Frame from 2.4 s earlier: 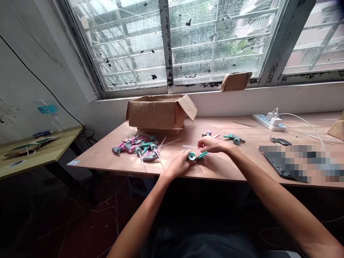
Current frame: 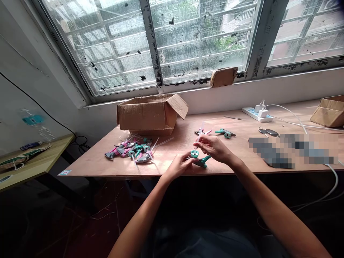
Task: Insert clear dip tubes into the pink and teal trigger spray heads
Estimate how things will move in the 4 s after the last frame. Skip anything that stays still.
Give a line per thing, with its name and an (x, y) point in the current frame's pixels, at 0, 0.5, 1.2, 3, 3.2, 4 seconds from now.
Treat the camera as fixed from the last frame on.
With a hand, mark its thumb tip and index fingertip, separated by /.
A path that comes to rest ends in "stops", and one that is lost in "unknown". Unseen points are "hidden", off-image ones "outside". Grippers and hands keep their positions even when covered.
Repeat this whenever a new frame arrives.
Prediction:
teal trigger spray head: (198, 158) (193, 153) (193, 153) (127, 147) (124, 148) hidden
clear dip tube: (199, 139) (196, 140) (194, 144) (138, 137) (133, 140) hidden
left hand: (198, 159)/(199, 160) (194, 155)/(195, 150) (192, 155)/(195, 148) (128, 148)/(124, 146) (128, 147)/(119, 146) (162, 144)/(164, 143)
right hand: (194, 144)/(197, 148) (193, 142)/(195, 146) (192, 143)/(194, 149) (206, 146)/(205, 137) (205, 147)/(203, 139) (203, 145)/(203, 140)

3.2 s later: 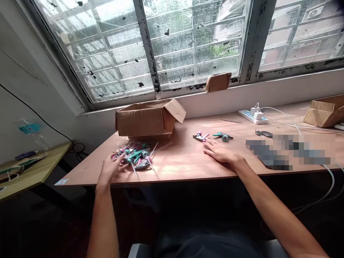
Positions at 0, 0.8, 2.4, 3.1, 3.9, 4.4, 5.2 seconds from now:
pink trigger spray head: (200, 137) (200, 137) (196, 163) (191, 159) stops
clear dip tube: (164, 145) (164, 145) hidden (199, 139) (206, 139) (198, 150) (200, 147)
left hand: (127, 154)/(118, 152) (160, 150)/(163, 148) (206, 173)/(198, 157) (195, 169)/(194, 164) unknown

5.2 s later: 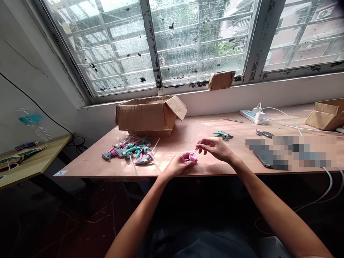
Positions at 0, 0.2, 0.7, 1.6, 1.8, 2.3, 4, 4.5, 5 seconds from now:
pink trigger spray head: (190, 158) (190, 158) (190, 158) (191, 157) (191, 157) (191, 157) (232, 218) (184, 157) hidden
clear dip tube: (200, 140) (200, 141) (199, 143) (196, 148) (196, 148) (196, 148) hidden (233, 149) (176, 144)
left hand: (198, 163)/(199, 158) (198, 163)/(199, 158) (198, 163)/(199, 160) (197, 162)/(199, 158) (197, 162)/(198, 156) (197, 162)/(200, 157) (236, 207)/(252, 184) (190, 159)/(192, 143) unknown
right hand: (197, 147)/(197, 150) (196, 148)/(196, 150) (196, 149)/(196, 152) (193, 152)/(196, 155) stops

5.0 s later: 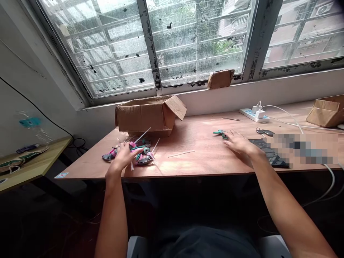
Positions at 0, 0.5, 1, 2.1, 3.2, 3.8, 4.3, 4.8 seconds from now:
teal trigger spray head: (221, 134) (214, 139) (195, 149) (183, 152) (193, 163) stops
clear dip tube: (175, 144) (153, 142) hidden hidden hidden hidden hidden hidden
clear dip tube: (181, 153) (181, 153) (181, 153) (204, 156) (202, 143) (202, 138) (201, 141) (199, 144)
right hand: (224, 140)/(223, 133) (219, 144)/(213, 139) (206, 145)/(197, 145) (211, 159)/(211, 158) (199, 152)/(200, 151) stops

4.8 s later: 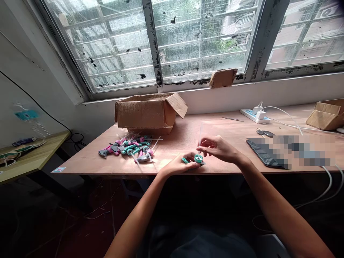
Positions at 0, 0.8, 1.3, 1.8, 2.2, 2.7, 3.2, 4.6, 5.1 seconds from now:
teal trigger spray head: (196, 159) (199, 155) (220, 182) (223, 181) (218, 176) (137, 138) (136, 141) hidden hidden
clear dip tube: (200, 142) (234, 134) (248, 177) (249, 175) (247, 170) (157, 128) (148, 133) hidden hidden
left hand: (202, 165)/(202, 162) (203, 161)/(207, 149) (218, 186)/(233, 170) (218, 185)/(233, 169) (218, 183)/(230, 166) (143, 139)/(141, 135) (142, 144)/(135, 136) unknown
right hand: (198, 151)/(201, 150) (265, 126)/(252, 144) outside/(312, 189) outside/(299, 184) outside/(287, 174) (242, 144)/(236, 121) (269, 163)/(271, 153) unknown

